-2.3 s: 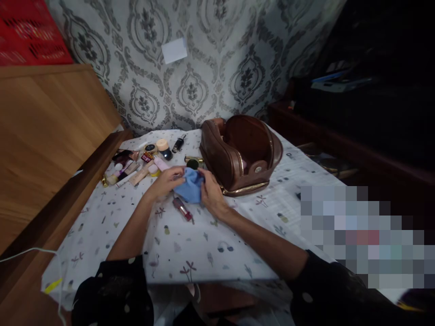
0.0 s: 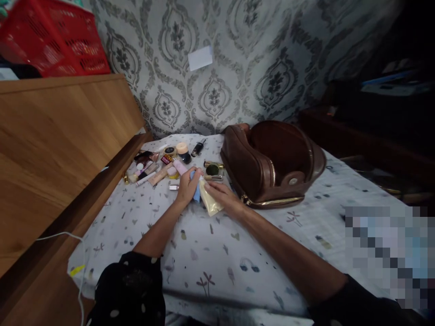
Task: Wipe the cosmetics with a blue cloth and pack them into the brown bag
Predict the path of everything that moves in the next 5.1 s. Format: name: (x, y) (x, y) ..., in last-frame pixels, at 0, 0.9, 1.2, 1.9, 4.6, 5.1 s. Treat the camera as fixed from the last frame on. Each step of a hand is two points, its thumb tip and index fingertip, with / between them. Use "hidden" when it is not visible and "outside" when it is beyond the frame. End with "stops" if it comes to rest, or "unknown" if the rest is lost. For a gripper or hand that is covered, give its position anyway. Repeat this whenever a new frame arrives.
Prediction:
cream tube with white cap: (210, 198) (225, 192) (233, 191) (226, 185) (227, 171) (233, 188)
right hand: (204, 185)/(199, 189) (200, 201)/(202, 183) (201, 186)/(202, 183) (198, 193)/(200, 182) (201, 183)/(206, 197) (205, 178)/(209, 175)

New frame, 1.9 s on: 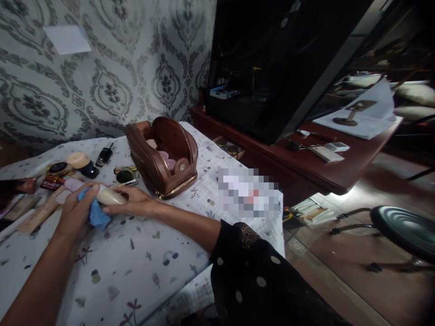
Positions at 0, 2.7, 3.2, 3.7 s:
cream tube with white cap: (110, 197) (102, 183) (110, 200) (106, 196)
right hand: (98, 213)/(105, 197) (100, 200)/(116, 211) (100, 193)/(112, 185) (100, 199)/(117, 188)

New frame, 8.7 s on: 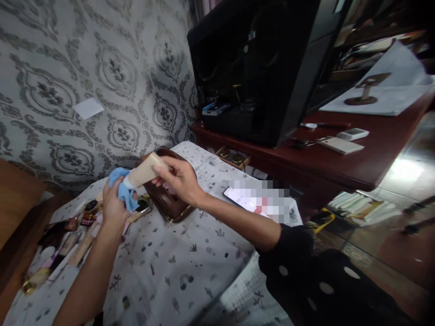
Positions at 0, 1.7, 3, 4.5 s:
blue cloth: (123, 188) (141, 171) (152, 174) hidden
cream tube with white cap: (144, 171) (160, 157) hidden (164, 164)
left hand: (127, 176)/(125, 175) (164, 175)/(161, 171) (161, 163)/(161, 163) unknown
right hand: (153, 166)/(151, 167) (157, 162)/(161, 158) (161, 168)/(163, 161) (139, 225)/(134, 219)

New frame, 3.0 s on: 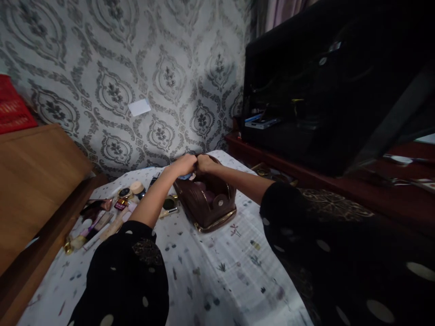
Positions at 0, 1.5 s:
right hand: (195, 172)/(197, 165) (165, 223)/(161, 216)

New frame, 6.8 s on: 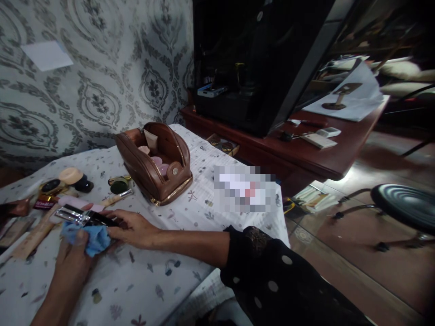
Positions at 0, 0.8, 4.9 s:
blue cloth: (90, 237) (97, 241) (81, 248)
dark bottle with silver cap: (87, 217) (102, 221) (93, 227)
left hand: (92, 222)/(94, 216) (114, 230)/(106, 221) (61, 220)/(85, 217)
right hand: (100, 233)/(96, 220) (94, 229)/(99, 209) (98, 231)/(102, 217)

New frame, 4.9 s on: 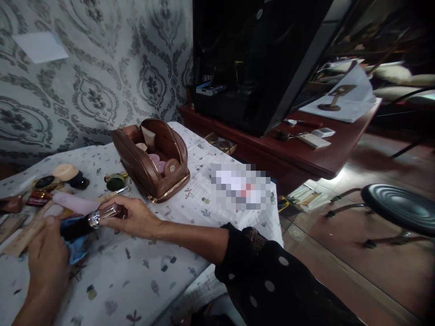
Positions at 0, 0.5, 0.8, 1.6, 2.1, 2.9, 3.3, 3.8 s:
blue cloth: (76, 244) (87, 245) (86, 252) (92, 234) (91, 240) (97, 238) (106, 249) (95, 231)
dark bottle with silver cap: (88, 223) (97, 218) (94, 220) (106, 214) (104, 217) (109, 217) (108, 222) (110, 217)
left hand: (55, 216)/(80, 213) (74, 221)/(87, 217) (68, 222)/(90, 213) (102, 227)/(100, 205) (112, 227)/(101, 201) (116, 227)/(105, 204) (112, 227)/(106, 208) (113, 226)/(105, 210)
right hand: (93, 227)/(98, 213) (92, 221)/(108, 214) unknown

